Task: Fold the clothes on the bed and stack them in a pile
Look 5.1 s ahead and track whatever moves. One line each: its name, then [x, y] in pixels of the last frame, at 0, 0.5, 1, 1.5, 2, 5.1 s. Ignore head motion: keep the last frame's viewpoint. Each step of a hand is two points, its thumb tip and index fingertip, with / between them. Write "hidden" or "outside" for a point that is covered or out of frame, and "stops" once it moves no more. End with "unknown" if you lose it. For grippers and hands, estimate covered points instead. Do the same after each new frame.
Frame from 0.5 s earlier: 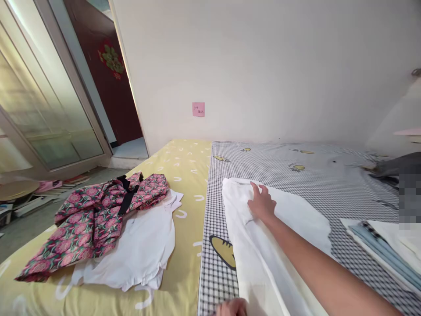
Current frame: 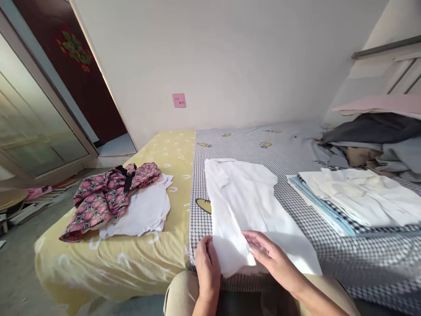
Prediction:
white button-up shirt: [249, 211] [252, 213] [253, 215] [250, 215] [244, 214] [239, 221]
left hand: [209, 243]/[210, 240] [205, 262]/[218, 261] [219, 277]/[206, 263] [222, 272]/[222, 270] [219, 275]/[220, 273] [217, 263]/[214, 258]
right hand: [249, 247]/[241, 234] [238, 259]/[237, 256] [232, 256]/[236, 266] [233, 265]/[241, 281] [245, 277]/[248, 280] [283, 231]/[286, 226]

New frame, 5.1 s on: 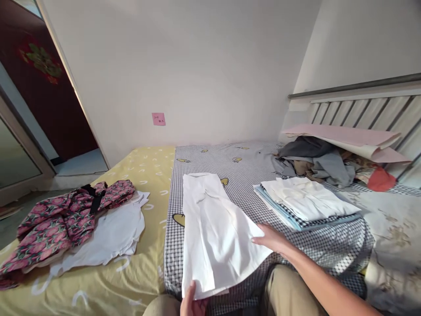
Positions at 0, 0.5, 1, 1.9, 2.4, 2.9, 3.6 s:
left hand: [194, 282]/[192, 277] [194, 285]/[192, 278] [194, 287]/[194, 281] [193, 283]/[194, 281] [193, 285]/[193, 276] [192, 284]/[193, 275] [194, 285]/[193, 286]
right hand: [252, 236]/[255, 231] [235, 293]/[226, 270] unknown

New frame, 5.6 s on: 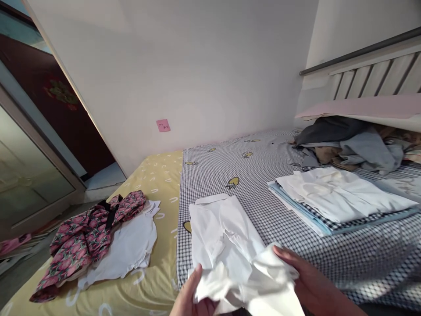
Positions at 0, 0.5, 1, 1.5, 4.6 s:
white button-up shirt: [232, 250] [222, 232] [221, 226] [220, 234] [218, 228]
left hand: [202, 267]/[205, 264] [190, 206]/[196, 208] [206, 209]/[208, 197] [213, 218]/[205, 208] [183, 292]/[188, 289]
right hand: [268, 248]/[270, 255] [241, 196]/[235, 197] [227, 204]/[221, 196] [217, 216]/[218, 206] [231, 229]/[228, 219]

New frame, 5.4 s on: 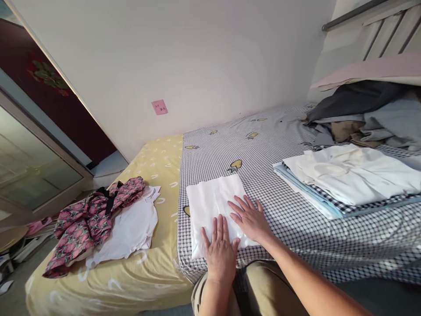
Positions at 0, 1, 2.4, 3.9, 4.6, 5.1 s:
left hand: [231, 236]/[226, 219] [233, 238]/[226, 218] [230, 238]/[226, 221] [205, 265]/[195, 243] stops
right hand: [230, 212]/[228, 202] [231, 212]/[229, 201] [199, 199]/[199, 190] [232, 253]/[212, 231] [227, 249]/[212, 232] [226, 249]/[212, 232]

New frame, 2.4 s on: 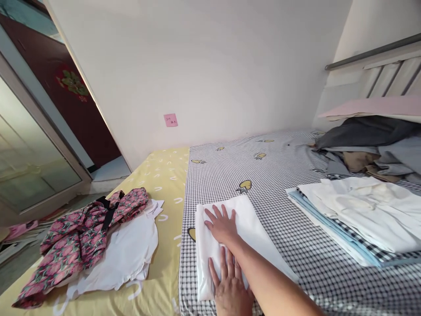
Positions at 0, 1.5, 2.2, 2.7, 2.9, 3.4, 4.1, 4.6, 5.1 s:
left hand: [239, 274]/[235, 251] [209, 308]/[199, 277] [208, 309]/[200, 277] [209, 309]/[200, 277] [212, 308]/[198, 277] [207, 301]/[182, 280] [203, 292]/[185, 269] stops
right hand: [206, 220]/[205, 209] [242, 296]/[220, 263] [237, 290]/[221, 264] [236, 290]/[220, 264] [236, 289]/[221, 264] [234, 290]/[221, 264] [236, 288]/[222, 264] [236, 288]/[222, 264] [238, 283]/[220, 262]

